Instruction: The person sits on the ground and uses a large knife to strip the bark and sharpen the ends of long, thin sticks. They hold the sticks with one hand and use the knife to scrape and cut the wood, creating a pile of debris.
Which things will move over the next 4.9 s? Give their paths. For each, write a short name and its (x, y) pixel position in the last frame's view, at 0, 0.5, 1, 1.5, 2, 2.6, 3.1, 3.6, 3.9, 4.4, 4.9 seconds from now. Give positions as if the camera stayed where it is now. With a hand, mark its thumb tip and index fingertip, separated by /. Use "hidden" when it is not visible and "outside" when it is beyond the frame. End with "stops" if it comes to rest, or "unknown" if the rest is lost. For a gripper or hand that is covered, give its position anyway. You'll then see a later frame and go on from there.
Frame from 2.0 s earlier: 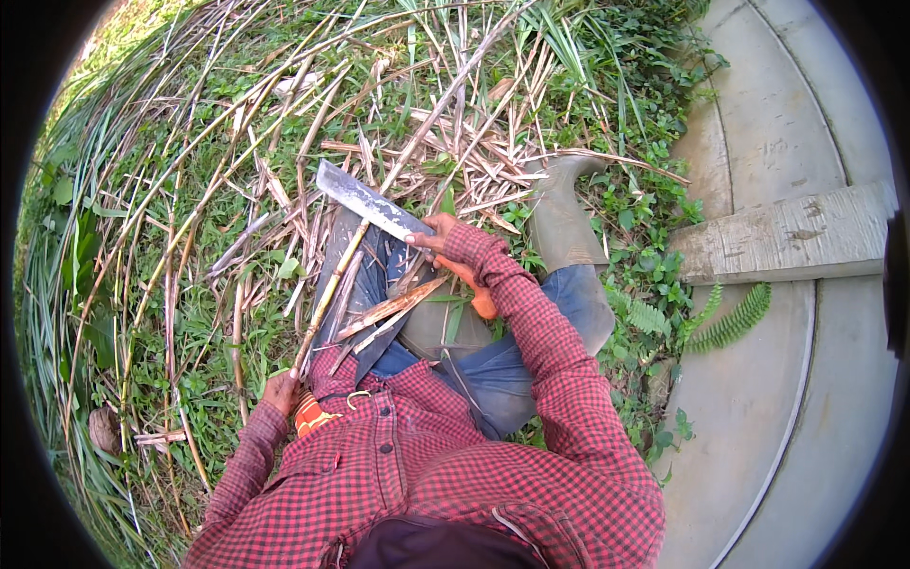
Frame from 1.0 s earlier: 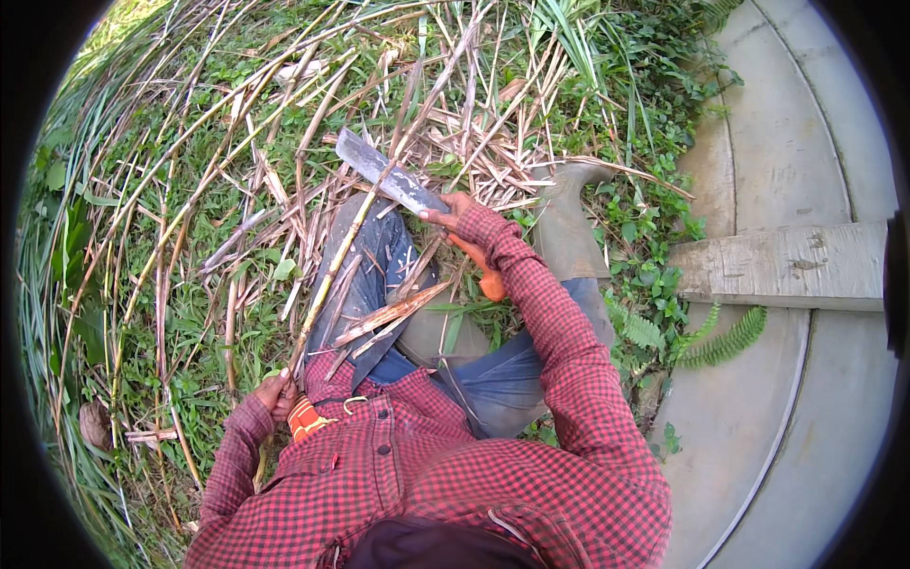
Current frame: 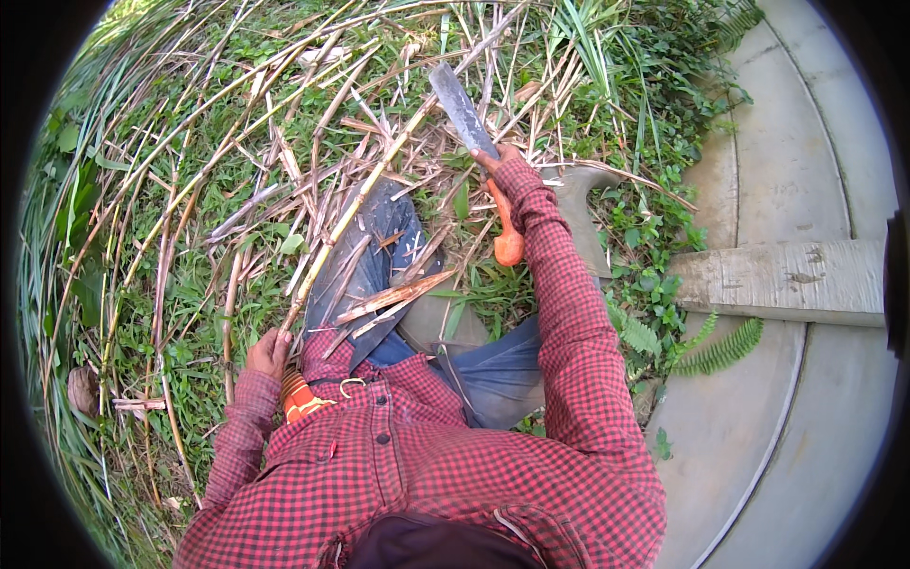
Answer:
machete with orange handle: (482, 147) (446, 189) (452, 189) (403, 250) (448, 210) (496, 150) (470, 188) (464, 190) (472, 188) (478, 177) (463, 187)
long thin cane stalk: (374, 176) (380, 180) (376, 186) (367, 195) (388, 170) (411, 180) (406, 181) (408, 188) (408, 178) stops
left hand: (288, 336)/(285, 345) (275, 344)/(264, 349) (283, 342)/(274, 345) (283, 340)/(280, 345) (306, 277)/(307, 303) (323, 310)/(311, 311) (321, 306)/(311, 308) (324, 304)/(314, 309) (323, 302)/(315, 306) (312, 294)/(304, 322) (316, 292)/(308, 321)
right hand: (475, 154)/(489, 151) (444, 191)/(455, 185) (439, 197)/(452, 199) (406, 253)/(414, 249) (443, 218)/(450, 219) (491, 152)/(502, 154) (464, 191)/(468, 193) (450, 194)/(455, 199) (467, 194)/(475, 194) (477, 180)/(489, 175) (449, 200)/(456, 198)

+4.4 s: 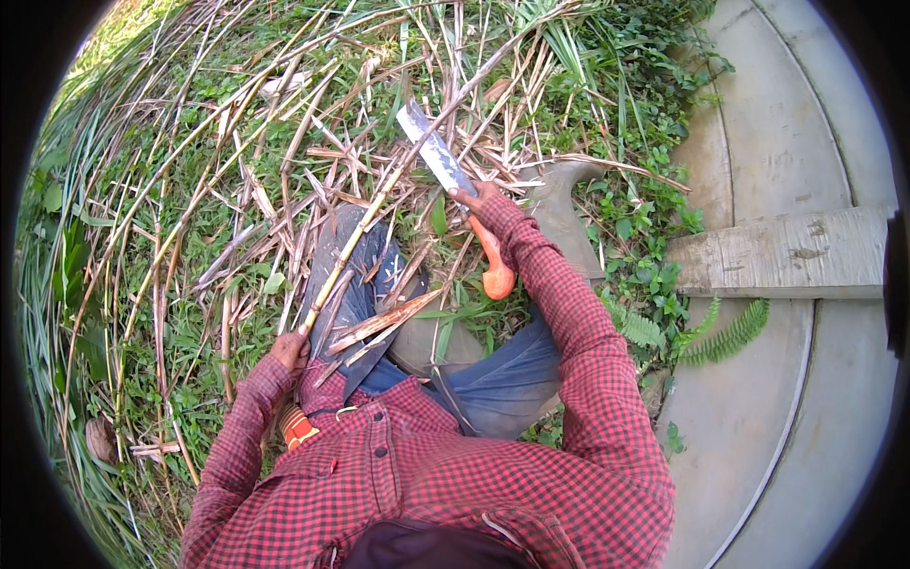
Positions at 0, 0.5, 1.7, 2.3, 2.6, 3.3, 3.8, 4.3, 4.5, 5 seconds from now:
machete with orange handle: (456, 186) (442, 199) (497, 104) (440, 130) (431, 153) (396, 211) (419, 205) (450, 194) (444, 200) (460, 195)
long thin cane stalk: (378, 201) (382, 198) (368, 184) (348, 198) (343, 199) (341, 212) (318, 180) (307, 208) (307, 216) (326, 193)
left hand: (303, 326)/(299, 354) (307, 324)/(303, 352) (291, 352)/(293, 390) (285, 354)/(285, 392) (284, 349)/(282, 388) (289, 348)/(300, 382) (267, 305)/(265, 343) (260, 406)/(264, 414) (263, 414)/(263, 423) (288, 314)/(292, 334)
right hand: (455, 190)/(469, 182) (429, 215)/(437, 210) (489, 106)/(496, 109) (433, 139)/(445, 134) (419, 170)/(428, 163) (396, 228)/(402, 217) (414, 221)/(419, 211) (441, 210)/(445, 204) (435, 215)/(440, 209) (456, 210)/(455, 214)

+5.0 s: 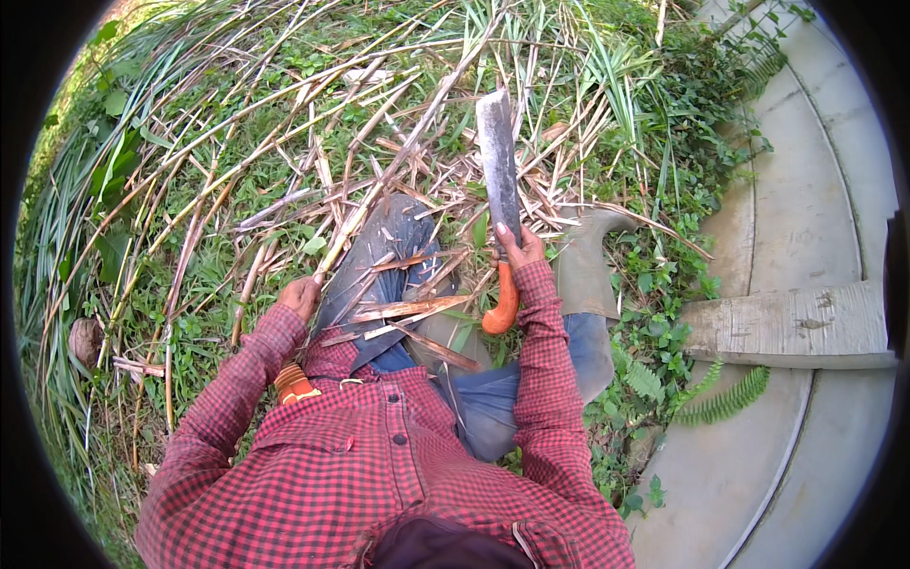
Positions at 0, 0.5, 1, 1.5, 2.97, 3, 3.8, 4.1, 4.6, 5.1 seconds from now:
machete with orange handle: (505, 213) (474, 174) (459, 198) (420, 250) (448, 277) (448, 276) (462, 234) (446, 174) (452, 188) (477, 210)
long thin cane stalk: (384, 181) (404, 185) (400, 195) (399, 198) (381, 208) (380, 209) (376, 203) (401, 201) (403, 198) (368, 176)
left hand: (318, 280)/(314, 301) (338, 303)/(334, 321) (338, 308)/(336, 325) (338, 309)/(334, 322) (317, 320)/(315, 323) (317, 320)/(314, 322) (310, 314)/(310, 333) (321, 326)/(321, 347) (318, 325)/(320, 349) (289, 297)/(292, 318)
right hand: (498, 225)/(496, 230) (469, 178)/(478, 186) (457, 206)/(469, 209) (422, 248)/(433, 249) (443, 283)/(449, 292) (444, 283)/(449, 292) (443, 241)/(453, 242) (421, 172)/(439, 168) (434, 186)/(443, 179) (461, 221)/(463, 213)

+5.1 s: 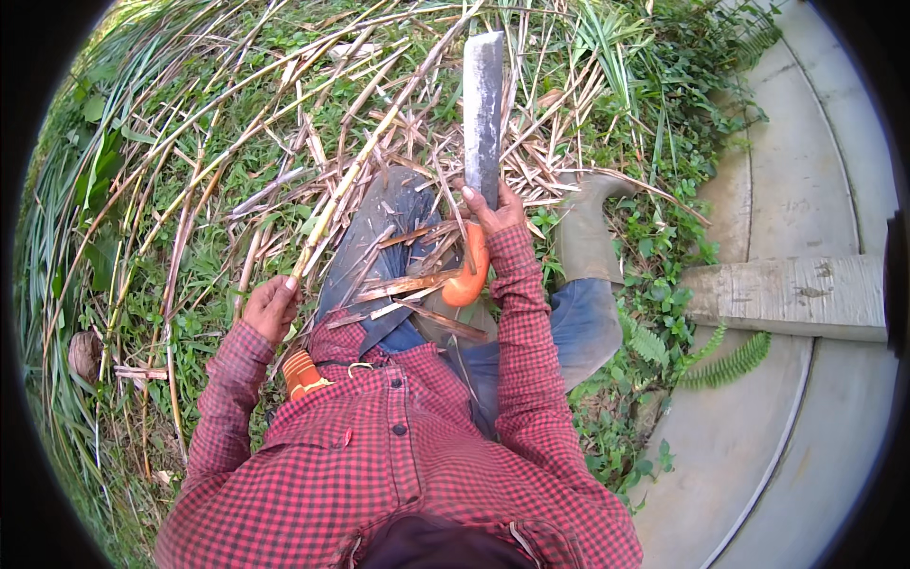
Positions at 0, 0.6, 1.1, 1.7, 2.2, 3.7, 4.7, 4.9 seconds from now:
machete with orange handle: (482, 178) (419, 226) (508, 274) (505, 286) (501, 286) (484, 140) (461, 158) (431, 145)
long thin cane stalk: (368, 148) (395, 172) (398, 165) (399, 154) (401, 150) (407, 165) (386, 149) (380, 145)
left hand: (292, 279)/(297, 300) (322, 291)/(319, 309) (394, 150)/(386, 152) (401, 140)/(409, 154) (388, 141)/(396, 153) (341, 286)/(337, 298) (323, 272)/(319, 297) (311, 265)/(304, 294)
right hand: (466, 190)/(467, 182) (419, 232)/(422, 223) (504, 287)/(505, 279) (498, 296)/(499, 288) (496, 293)/(497, 286) (469, 144)/(492, 142) (452, 174)/(460, 141) (457, 191)/(443, 142)

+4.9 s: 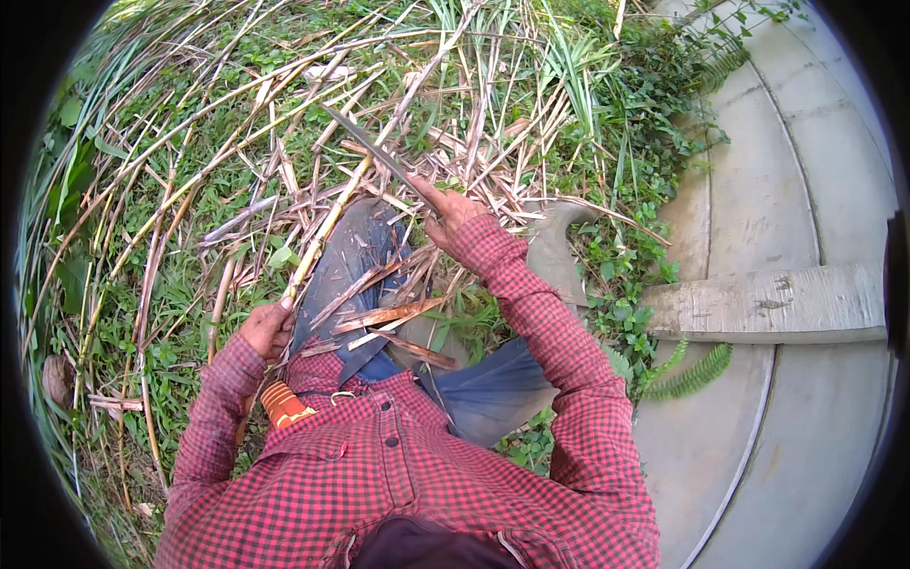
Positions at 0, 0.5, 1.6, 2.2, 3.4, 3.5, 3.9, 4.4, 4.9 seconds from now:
machete with orange handle: (405, 181) (416, 193) (455, 53) (463, 168) (477, 181) (475, 188) (419, 222) (450, 212) (474, 214)
long thin cane stalk: (355, 179) (363, 187) (300, 121) (207, 118) (343, 260) (344, 259) (327, 267) (328, 277) (318, 275)
left hand: (288, 300)/(281, 329) (295, 324)/(291, 352) (200, 259)/(200, 293) (118, 272)/(114, 316) (287, 335)/(281, 372) (287, 335)/(281, 372) (282, 336)/(276, 372) (286, 336)/(283, 371) (270, 323)/(263, 359)
right hand: (430, 226)/(418, 178) (445, 206)/(456, 193) (478, 122)/(497, 107) (473, 184)/(484, 179) (481, 190)/(480, 207) (474, 201)/(470, 215) (431, 235)/(441, 231) (444, 231)/(446, 241) (471, 226)/(474, 234)

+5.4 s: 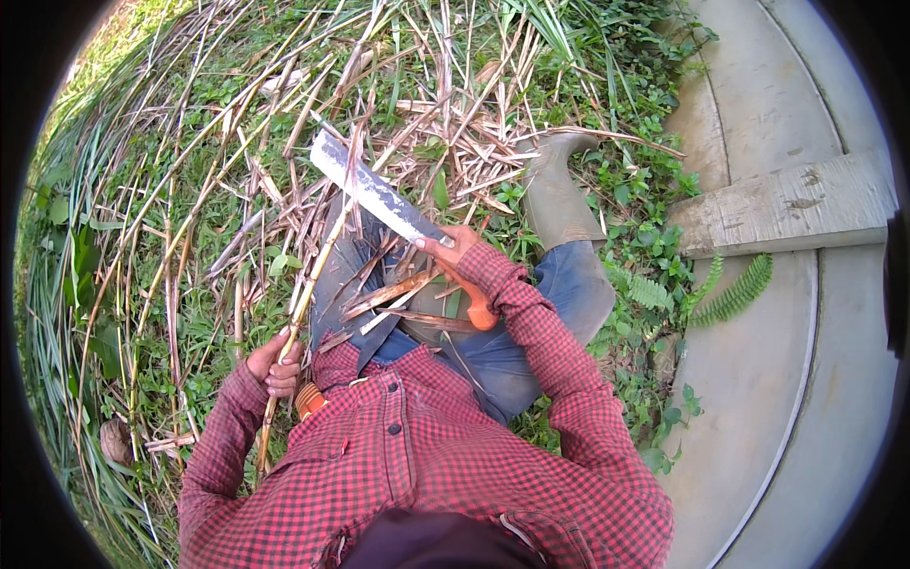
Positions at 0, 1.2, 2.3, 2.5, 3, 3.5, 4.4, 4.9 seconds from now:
machete with orange handle: (409, 226) (431, 202) (418, 225) (414, 230) (432, 188) (444, 164) (462, 158) (480, 174)
long thin cane stalk: (309, 287) (324, 275) (320, 289) stops
left hand: (285, 328)/(283, 360) (305, 317)/(307, 340) (307, 322)/(304, 342) (307, 321)/(304, 341) (308, 325)/(306, 344) (307, 324)/(305, 347) (316, 323)/(309, 323) (315, 324)/(306, 327)
right hand: (425, 241)/(432, 244) (433, 215)/(446, 214) (426, 239)/(438, 233) (421, 245)/(431, 237) (440, 202)/(456, 193) (445, 178)/(460, 176) (460, 166)/(475, 169) (478, 184)/(486, 193)

